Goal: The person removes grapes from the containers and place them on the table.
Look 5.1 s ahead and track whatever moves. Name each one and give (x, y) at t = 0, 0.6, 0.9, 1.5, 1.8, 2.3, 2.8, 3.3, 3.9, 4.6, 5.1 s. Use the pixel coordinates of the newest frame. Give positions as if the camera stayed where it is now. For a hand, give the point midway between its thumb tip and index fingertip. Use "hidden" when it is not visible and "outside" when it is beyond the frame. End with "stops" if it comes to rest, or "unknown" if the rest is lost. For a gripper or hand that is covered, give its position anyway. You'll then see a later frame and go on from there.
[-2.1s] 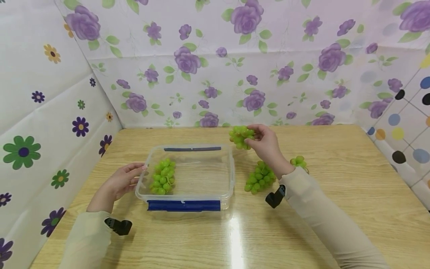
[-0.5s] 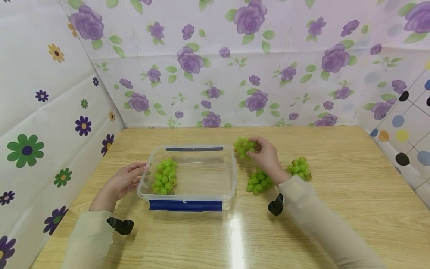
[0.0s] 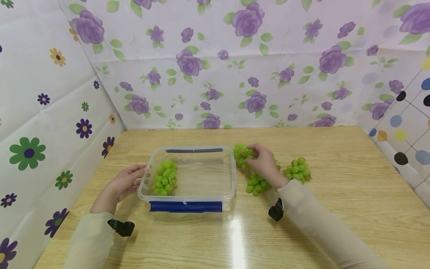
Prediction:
right hand: (243, 153) (242, 157) (244, 159) (245, 160) (246, 159) (241, 157) (230, 160) (213, 165) (190, 174) (176, 175) (168, 175)

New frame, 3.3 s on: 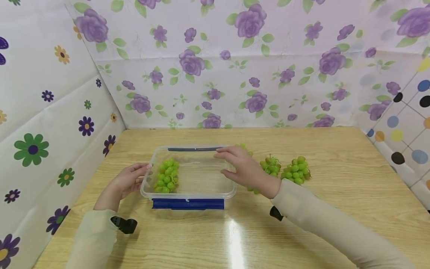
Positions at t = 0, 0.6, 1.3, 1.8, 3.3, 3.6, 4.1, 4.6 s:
right hand: (215, 163) (193, 172) (178, 173) (170, 172) (165, 182) (166, 182) (169, 183) (171, 184)

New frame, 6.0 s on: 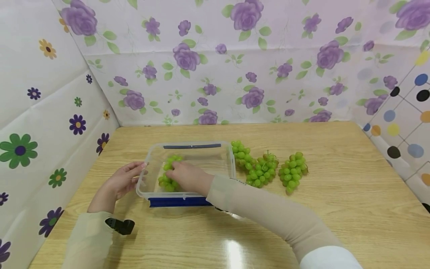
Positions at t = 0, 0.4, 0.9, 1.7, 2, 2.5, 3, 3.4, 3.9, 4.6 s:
bunch of green grapes: (168, 175) (171, 176) (172, 177) (176, 180) (177, 179) (181, 177) (183, 176) (185, 176) (189, 174) (195, 170)
right hand: (171, 178) (173, 176) (175, 175) (179, 176) (181, 175) (184, 173) (187, 172) (189, 172) (192, 169) (198, 165)

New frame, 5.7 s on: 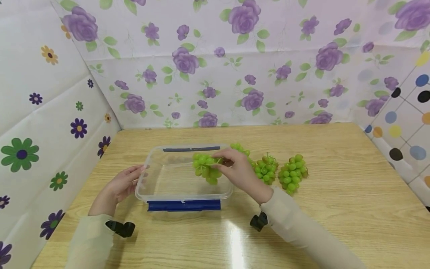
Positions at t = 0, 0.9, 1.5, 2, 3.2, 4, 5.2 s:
bunch of green grapes: (206, 167) (218, 155) (229, 149) (236, 143) (267, 134) (278, 134) (274, 141)
right hand: (209, 161) (223, 149) (233, 143) (240, 139) (270, 128) (279, 129) (273, 137)

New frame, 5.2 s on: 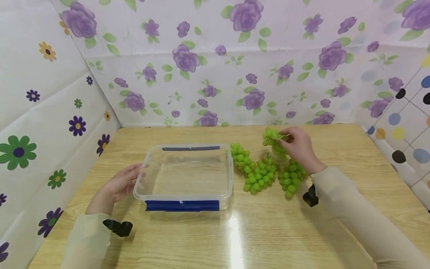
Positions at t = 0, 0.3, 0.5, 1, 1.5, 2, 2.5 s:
bunch of green grapes: (274, 141) (272, 143) (271, 144) (266, 145) (262, 146) (258, 150) (257, 150)
right hand: (274, 137) (271, 138) (270, 138) (265, 140) (263, 141) (259, 143) (259, 143)

